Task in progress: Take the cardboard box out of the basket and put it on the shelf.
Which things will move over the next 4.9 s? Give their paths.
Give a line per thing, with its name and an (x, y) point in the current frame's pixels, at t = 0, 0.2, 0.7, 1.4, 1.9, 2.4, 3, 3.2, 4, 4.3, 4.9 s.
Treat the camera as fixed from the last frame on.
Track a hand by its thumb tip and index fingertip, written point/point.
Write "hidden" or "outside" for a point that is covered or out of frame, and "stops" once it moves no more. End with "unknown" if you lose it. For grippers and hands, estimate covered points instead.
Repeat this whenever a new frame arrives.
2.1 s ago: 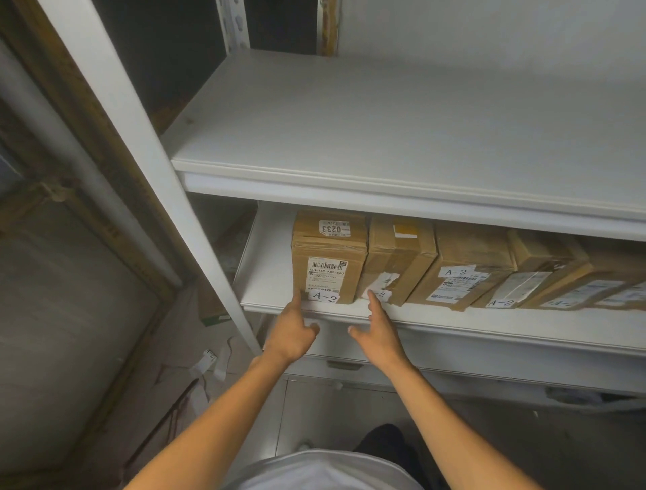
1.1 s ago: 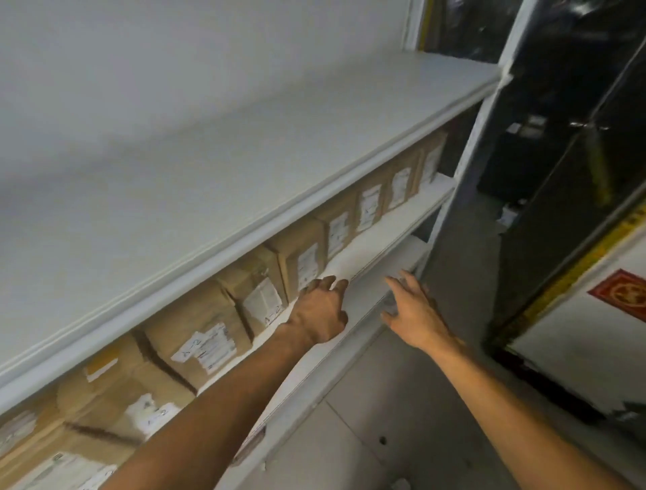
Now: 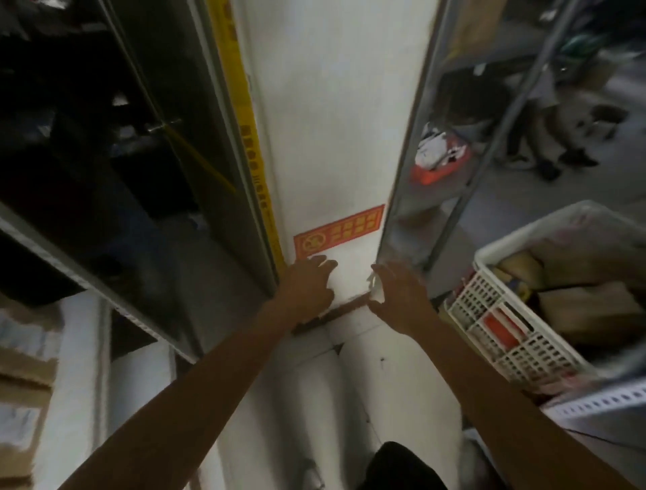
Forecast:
cardboard box with A-1 at the top of its label: (591, 313) (591, 313) (591, 313) (591, 313) (591, 313) (590, 312) (615, 315) (601, 311) (580, 246) (580, 234) (585, 331)
left hand: (333, 287)/(334, 258) (393, 267)/(397, 239) (503, 244)/(511, 230) (558, 234)/(578, 222) (578, 274)/(589, 271) (564, 293)/(571, 289) (574, 295)/(599, 295) (588, 293)/(597, 290) (583, 226)/(622, 225) (585, 222)/(635, 209) (552, 295)/(611, 319)
right hand: (364, 300)/(374, 264) (425, 287)/(438, 255) (531, 270)/(550, 253) (575, 260)/(598, 268) (599, 290)/(631, 296) (579, 304)/(612, 320) (580, 295)/(634, 329) (592, 295)/(634, 331) (602, 222)/(628, 237) (600, 218)/(622, 242) (544, 321)/(549, 350)

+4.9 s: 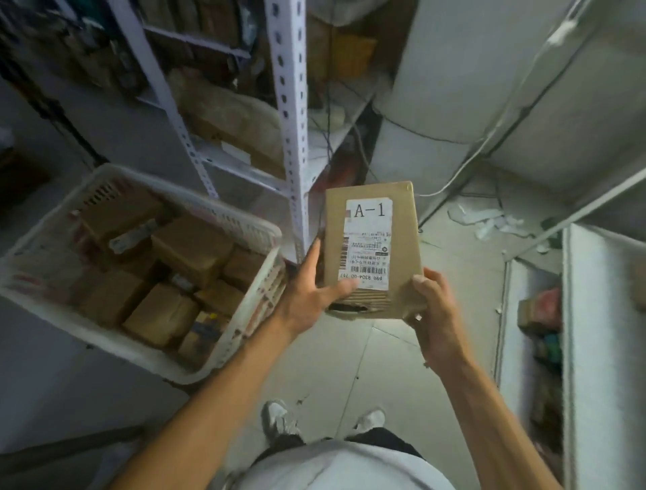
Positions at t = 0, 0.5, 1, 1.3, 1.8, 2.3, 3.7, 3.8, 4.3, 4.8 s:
cardboard box with A-1 at the top of its label: (371, 249) outside outside outside hidden hidden hidden hidden hidden hidden
left hand: (363, 282)/(338, 232) (635, 266)/(618, 180) outside outside unknown
right hand: (410, 281)/(404, 270) outside outside outside unknown

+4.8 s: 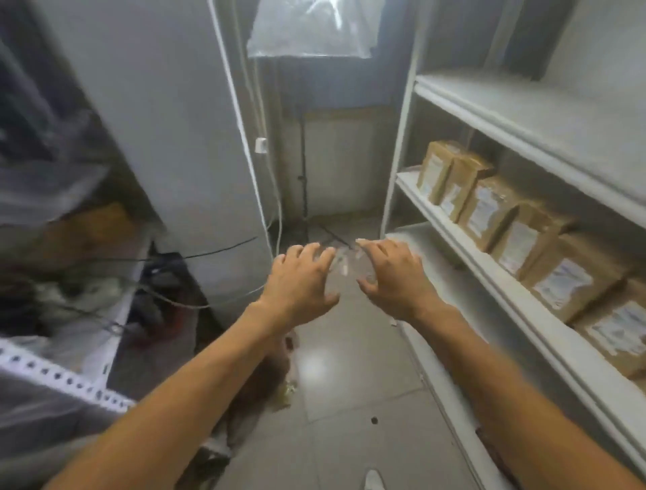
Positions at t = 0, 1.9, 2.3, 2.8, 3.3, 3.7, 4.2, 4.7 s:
left hand: (339, 291)/(332, 246) outside outside outside outside outside outside outside
right hand: (357, 275)/(359, 237) outside outside outside outside outside outside outside

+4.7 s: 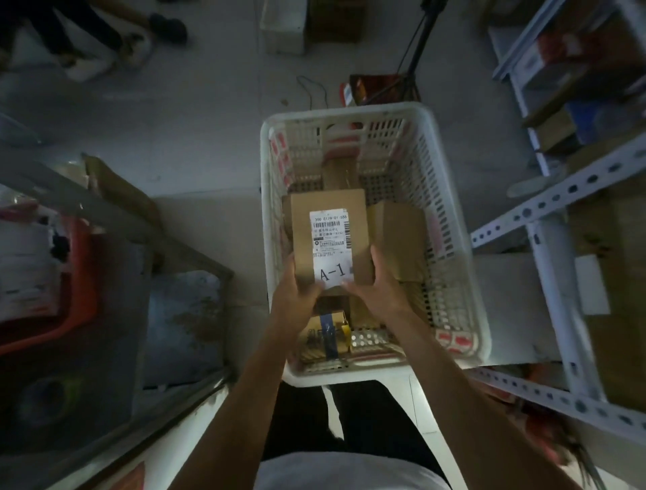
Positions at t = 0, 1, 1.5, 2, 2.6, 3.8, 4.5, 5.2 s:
cardboard box with A-1 at the bottom of its label: (331, 240) outside hidden hidden hidden hidden hidden hidden
left hand: (322, 283)/(307, 256) outside/(565, 456) unknown
right hand: (339, 281)/(368, 239) outside unknown

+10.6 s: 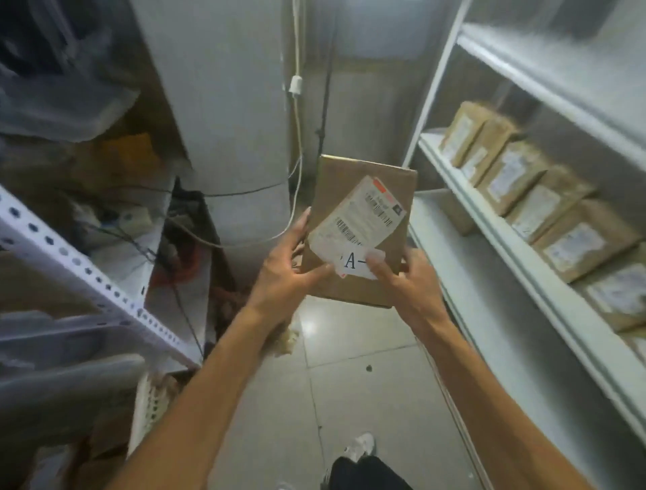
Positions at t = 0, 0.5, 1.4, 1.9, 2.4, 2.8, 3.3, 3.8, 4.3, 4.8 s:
cardboard box with a slanted label and A-1 sticker: (358, 230) (632, 95) outside outside outside outside outside outside hidden hidden
left hand: (345, 264)/(310, 207) (570, 143)/(600, 49) outside outside outside outside outside unknown
right hand: (367, 254)/(370, 245) (645, 126)/outside outside outside outside outside outside unknown

